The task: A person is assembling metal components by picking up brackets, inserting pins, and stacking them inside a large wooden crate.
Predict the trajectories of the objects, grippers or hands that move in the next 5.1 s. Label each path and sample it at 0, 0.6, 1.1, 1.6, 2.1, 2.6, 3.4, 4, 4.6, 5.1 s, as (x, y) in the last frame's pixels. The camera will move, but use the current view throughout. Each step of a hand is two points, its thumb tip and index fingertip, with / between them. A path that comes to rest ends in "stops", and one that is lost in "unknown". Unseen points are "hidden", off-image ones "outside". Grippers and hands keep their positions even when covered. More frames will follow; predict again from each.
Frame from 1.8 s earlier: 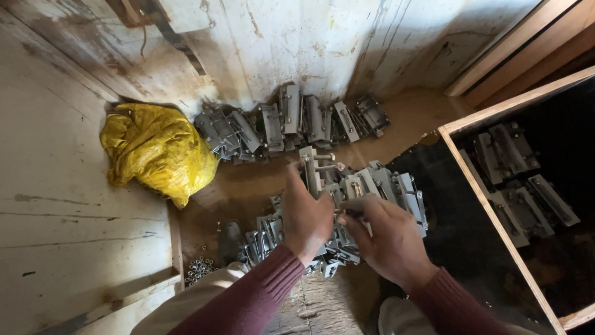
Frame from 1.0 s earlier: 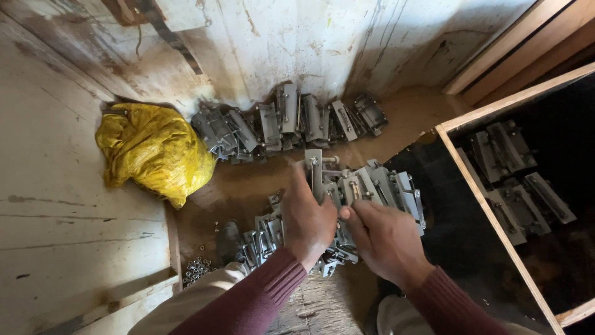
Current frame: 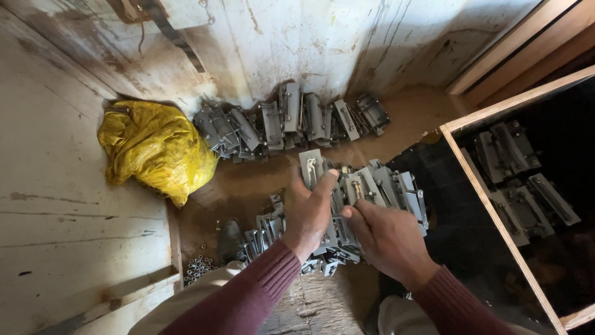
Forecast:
grey metal bracket with bolts: (317, 189) (315, 187) (317, 190) (318, 190) (336, 197) (336, 198) (345, 223) (342, 219) stops
left hand: (335, 172)/(300, 163) (329, 170)/(319, 174) (335, 172)/(294, 166) (334, 173)/(321, 177) (367, 190)/(344, 181) (361, 191)/(353, 189) (350, 179)/(340, 171) (355, 170)/(352, 172) (361, 177)/(363, 192) (360, 173)/(364, 185)
right hand: (349, 217)/(363, 233) (345, 219)/(345, 208) (346, 219)/(358, 231) (351, 203)/(357, 189) (371, 185)/(361, 205) (361, 190)/(358, 203) (358, 193)/(360, 188) (362, 192)/(365, 192) (379, 182)/(370, 215) (354, 191)/(360, 189)

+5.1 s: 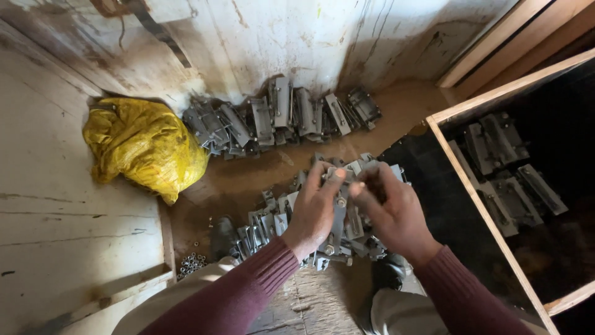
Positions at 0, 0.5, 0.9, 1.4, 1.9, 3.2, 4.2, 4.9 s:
grey metal bracket with bolts: (335, 214) (332, 235) (332, 231) (324, 235) (299, 217) (300, 218) (300, 218) (291, 222)
left hand: (349, 170)/(354, 182) (341, 182)/(346, 196) (341, 180)/(346, 190) (328, 183)/(334, 193) (264, 171)/(281, 178) (267, 176)/(277, 174) (266, 176)/(281, 177) (303, 211)/(276, 192)
right hand: (344, 188)/(351, 186) (345, 208)/(351, 203) (342, 200)/(348, 210) (352, 191)/(344, 220) (335, 244)/(334, 234) (331, 230)/(340, 257) (335, 231)/(337, 254) (353, 192)/(337, 213)

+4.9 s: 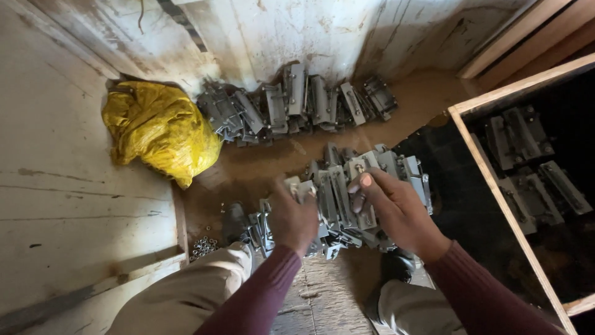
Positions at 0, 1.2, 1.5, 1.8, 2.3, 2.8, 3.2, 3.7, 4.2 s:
grey metal bracket with bolts: (296, 89) (296, 89) (296, 89) (296, 89) (300, 89) (300, 99) (294, 153) (340, 191) (359, 205)
left hand: (314, 195)/(288, 176) (309, 174)/(303, 159) (293, 152)/(288, 142) (274, 142)/(275, 130) (273, 159)/(278, 152) (234, 135)/(249, 138) (272, 120)/(302, 118) (318, 147)/(315, 144) (371, 175)/(376, 192)
right hand: (366, 176)/(348, 198) (347, 186)/(341, 193) (327, 167)/(332, 172) (299, 105)/(309, 106) (292, 100)/(309, 104) (310, 96)/(295, 104) (298, 136)/(278, 149) (377, 181)/(377, 173) (390, 173)/(377, 195)

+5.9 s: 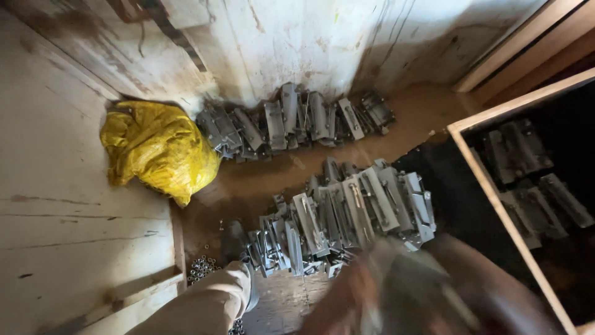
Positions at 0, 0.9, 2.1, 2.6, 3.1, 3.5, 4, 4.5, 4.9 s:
grey metal bracket with bolts: (409, 290) (303, 209) (306, 212) (308, 213) (311, 211) (327, 221) stops
left hand: (337, 210)/(388, 218) (266, 165)/(323, 201) (271, 167)/(319, 201) (281, 172)/(321, 193) (326, 193)/(317, 186) (338, 211)/(332, 196) (344, 212)/(328, 189) (337, 209)/(330, 199) (339, 212)/(331, 196)
right hand: (399, 259)/(385, 242) (345, 265)/(341, 239) (333, 263)/(335, 242) (336, 249)/(348, 262) (349, 227)/(357, 198) (364, 207)/(363, 237) (360, 207)/(353, 221) (354, 217)/(351, 216) (361, 208)/(350, 237)

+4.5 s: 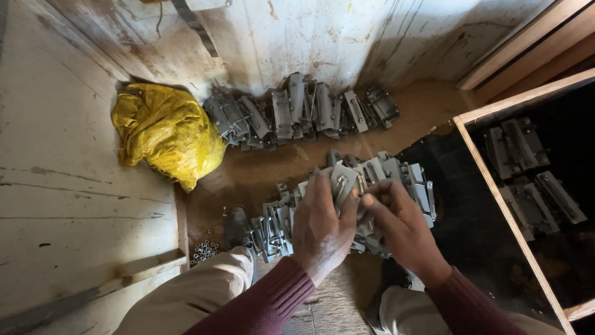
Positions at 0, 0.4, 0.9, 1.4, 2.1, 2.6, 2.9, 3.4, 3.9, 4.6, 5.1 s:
grey metal bracket with bolts: (338, 200) (341, 201) (340, 201) (315, 193) (317, 198) (315, 196) (313, 195) (316, 196) (314, 194) (306, 203) (319, 209)
left hand: (351, 189)/(344, 181) (354, 192)/(346, 177) (354, 191)/(347, 178) (327, 173)/(322, 178) (329, 177)/(324, 186) (323, 175)/(323, 183) (323, 174)/(321, 184) (327, 174)/(324, 183) (326, 172)/(323, 180) (322, 196)/(296, 192) (341, 206)/(304, 191)
right hand: (366, 199)/(362, 199) (373, 190)/(361, 219) (372, 194)/(363, 201) (346, 234)/(348, 217) (355, 220)/(364, 242) (348, 235)/(350, 216) (345, 235)/(356, 223) (353, 225)/(367, 237) (351, 225)/(354, 226) (362, 206)/(360, 205) (364, 197)/(365, 197)

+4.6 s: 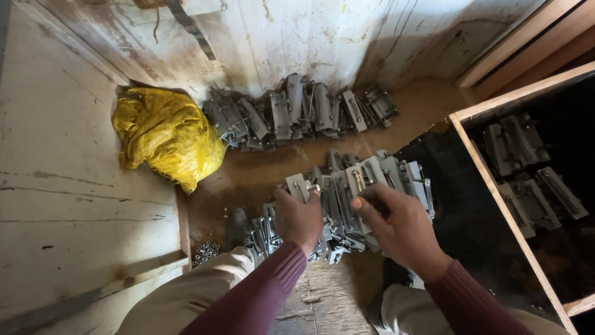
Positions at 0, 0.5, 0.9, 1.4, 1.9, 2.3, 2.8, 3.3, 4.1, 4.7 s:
grey metal bracket with bolts: (303, 203) (317, 209) (320, 216) hidden hidden hidden hidden hidden hidden hidden
grey metal bracket with bolts: (294, 98) (294, 98) (294, 98) (294, 98) (294, 98) (294, 98) (295, 99) (292, 80) (299, 155) (320, 176)
left hand: (319, 196)/(293, 193) (339, 205)/(302, 191) (337, 215)/(306, 192) (352, 193)/(323, 175) (315, 172)/(316, 169) (294, 164)/(295, 156) (280, 157)/(283, 150) (283, 160)/(289, 157) (330, 137)/(295, 149) (337, 147)/(334, 145)
right hand: (358, 205)/(356, 205) (359, 196)/(361, 197) (356, 202)/(354, 201) (350, 198)/(348, 196) (332, 185)/(331, 187) (311, 110)/(314, 112) (306, 93)/(305, 96) (304, 81)/(326, 78) (319, 165)/(317, 140) (365, 182)/(361, 172)

